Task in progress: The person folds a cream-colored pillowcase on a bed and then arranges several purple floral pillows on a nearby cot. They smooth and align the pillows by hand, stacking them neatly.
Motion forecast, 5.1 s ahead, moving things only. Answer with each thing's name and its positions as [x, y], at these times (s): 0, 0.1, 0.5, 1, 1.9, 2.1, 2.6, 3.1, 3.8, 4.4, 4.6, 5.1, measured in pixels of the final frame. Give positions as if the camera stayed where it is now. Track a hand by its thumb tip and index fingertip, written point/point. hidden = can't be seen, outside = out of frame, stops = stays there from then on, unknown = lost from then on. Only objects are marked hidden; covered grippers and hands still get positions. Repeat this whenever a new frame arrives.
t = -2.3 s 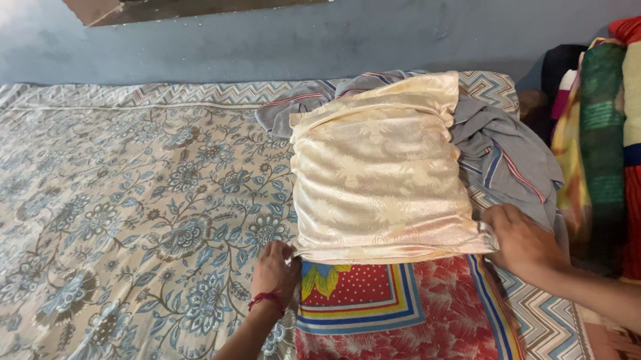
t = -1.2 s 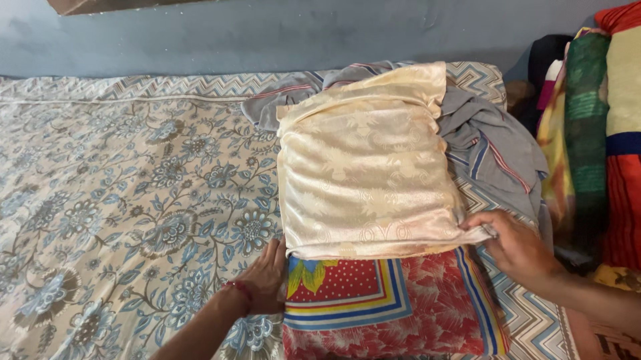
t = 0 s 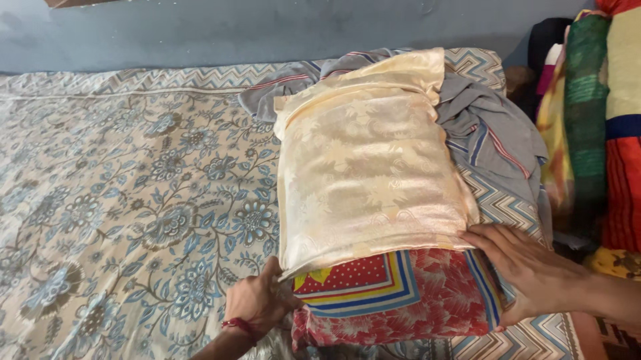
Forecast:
cream satin pillowcase: [368, 165] [368, 166] [366, 171] [365, 165] [367, 155] [367, 154] [363, 159] [366, 155] [356, 126] [349, 120] [373, 57] [361, 146]
red patterned pillow: [393, 292] [393, 293] [389, 296] [386, 292] [384, 260] [383, 260] [380, 264] [382, 262] [375, 207] [364, 195] [367, 70] [388, 225]
left hand: [303, 301]/[278, 275] [303, 300]/[278, 274] [296, 321]/[277, 284] [326, 353]/[294, 258] [334, 297]/[293, 230] [333, 288]/[285, 241] [324, 302]/[291, 258] [319, 302]/[287, 275] [295, 236]/[256, 250] [268, 206]/[255, 184] [177, 40]/[145, 103] [277, 210]/[253, 231]
right hand: [499, 333]/[462, 233] [501, 335]/[462, 235] [497, 330]/[477, 241] [464, 339]/[459, 235] [458, 293]/[463, 201] [456, 289]/[468, 200] [452, 294]/[476, 235] [463, 294]/[476, 231] [474, 225]/[512, 219] [485, 115]/[515, 136] [524, 53]/[548, 84] [476, 172]/[490, 169]

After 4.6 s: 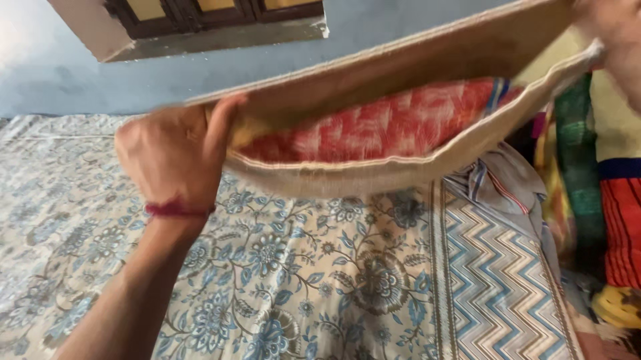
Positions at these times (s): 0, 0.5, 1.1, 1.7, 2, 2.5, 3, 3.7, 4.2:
cream satin pillowcase: [386, 115] [375, 185] [383, 237] [386, 247] [384, 241] [384, 242] [381, 239] [382, 240] [381, 228]
red patterned pillow: [381, 125] [400, 257] [431, 347] hidden hidden hidden hidden hidden hidden
left hand: [237, 104]/[206, 149] [301, 239]/[279, 257] [348, 254]/[334, 224] [339, 280]/[339, 277] [347, 313]/[353, 312] [329, 231]/[321, 225] [330, 274]/[319, 276] [309, 262]/[306, 279] [348, 195]/[325, 189]
right hand: [512, 112]/[536, 137] [479, 210]/[493, 208] [448, 256]/[433, 226] [456, 275]/[455, 275] [482, 303]/[477, 307] [427, 221]/[430, 213] [430, 209]/[445, 205] [435, 214]/[465, 213] [489, 174]/[509, 157]

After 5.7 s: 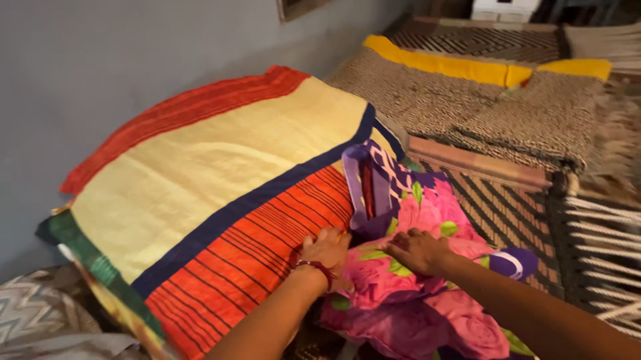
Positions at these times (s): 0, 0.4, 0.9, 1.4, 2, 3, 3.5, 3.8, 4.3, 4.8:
purple floral pillow with pink swirl: [416, 270] [403, 258] [388, 234] [352, 217] [338, 179] [137, 225] [129, 236] [145, 221] stops
left hand: [348, 291]/[347, 236] [351, 273]/[361, 239] [354, 222]/[357, 209] [316, 153]/[309, 175] [228, 151]/[250, 148] [66, 221]/[66, 209] [128, 235]/[60, 216] [163, 233]/[136, 206] [166, 235]/[145, 212] [79, 188]/[35, 145]
right hand: [388, 251]/[395, 243] [402, 282]/[382, 230] [409, 253]/[413, 201] [394, 234]/[371, 248] [396, 169]/[401, 156] [199, 211]/[211, 166] [188, 255]/[175, 213] [218, 279]/[198, 229] [260, 265]/[249, 212] [233, 227]/[239, 161]

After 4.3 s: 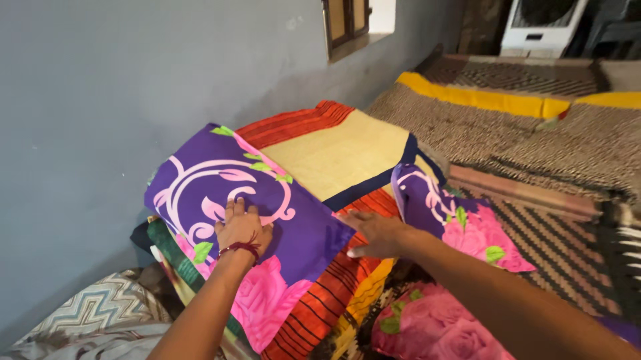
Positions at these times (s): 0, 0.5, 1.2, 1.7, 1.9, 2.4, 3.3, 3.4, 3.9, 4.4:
purple floral pillow with pink swirl: [245, 228] [245, 228] [245, 228] [245, 228] [245, 228] [245, 228] [241, 204] [236, 200] [235, 209] [235, 209]
left hand: [270, 227]/[253, 207] [265, 171]/[235, 142] [263, 197]/[227, 181] [280, 188]/[256, 175] [256, 198]/[232, 188] [241, 217]/[204, 199] [214, 201]/[211, 203] [211, 205]/[208, 207] [224, 203]/[194, 189] [248, 166]/[226, 149]
right hand: [350, 258]/[338, 212] [377, 203]/[368, 161] [326, 181]/[325, 150] [293, 207]/[285, 180] [281, 206]/[280, 179] [252, 231]/[251, 188] [279, 180]/[302, 179] [276, 177]/[298, 171] [255, 189]/[249, 165] [258, 195]/[271, 169]

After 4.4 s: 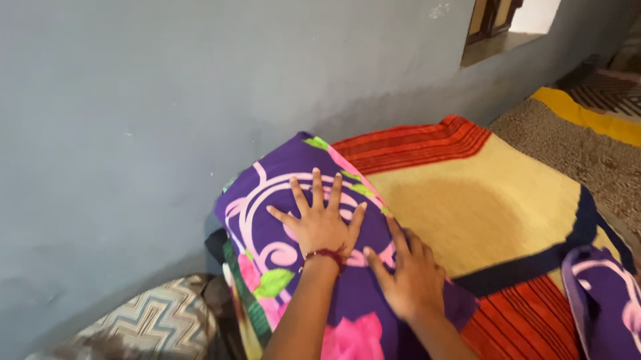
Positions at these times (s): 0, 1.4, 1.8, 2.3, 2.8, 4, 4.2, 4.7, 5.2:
left hand: [363, 208]/[338, 174] [369, 289]/[345, 255] [537, 316]/[479, 263] outside outside outside outside outside outside
right hand: [368, 254]/[394, 216] [394, 260]/[425, 224] [556, 303]/[592, 257] outside outside outside outside outside outside

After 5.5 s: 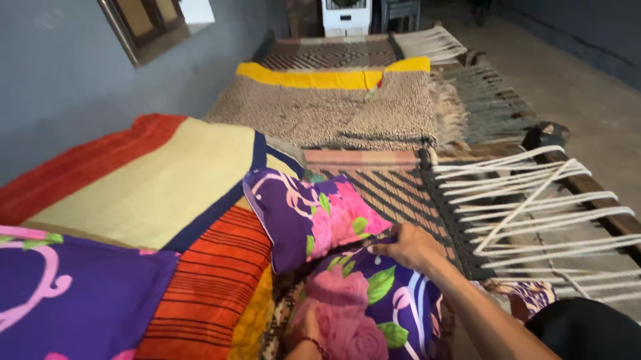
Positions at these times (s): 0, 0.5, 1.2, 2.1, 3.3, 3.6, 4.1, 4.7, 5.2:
purple floral pillow with pink swirl: [65, 295] [65, 295] [65, 295] [65, 295] [65, 295] [65, 295] outside outside outside
purple floral pillow with pink roses: [369, 310] [374, 294] [157, 224] outside [110, 197] [67, 213] stops
left hand: [313, 295]/[314, 300] [307, 260]/[330, 247] [83, 233]/[135, 184] outside outside outside outside outside outside
right hand: [370, 249]/[388, 244] [344, 229]/[369, 210] [168, 119]/[225, 117] [118, 178]/[144, 173] [116, 191]/[135, 166] outside outside/[25, 274] [18, 324]/[51, 293] [40, 271]/[30, 248]

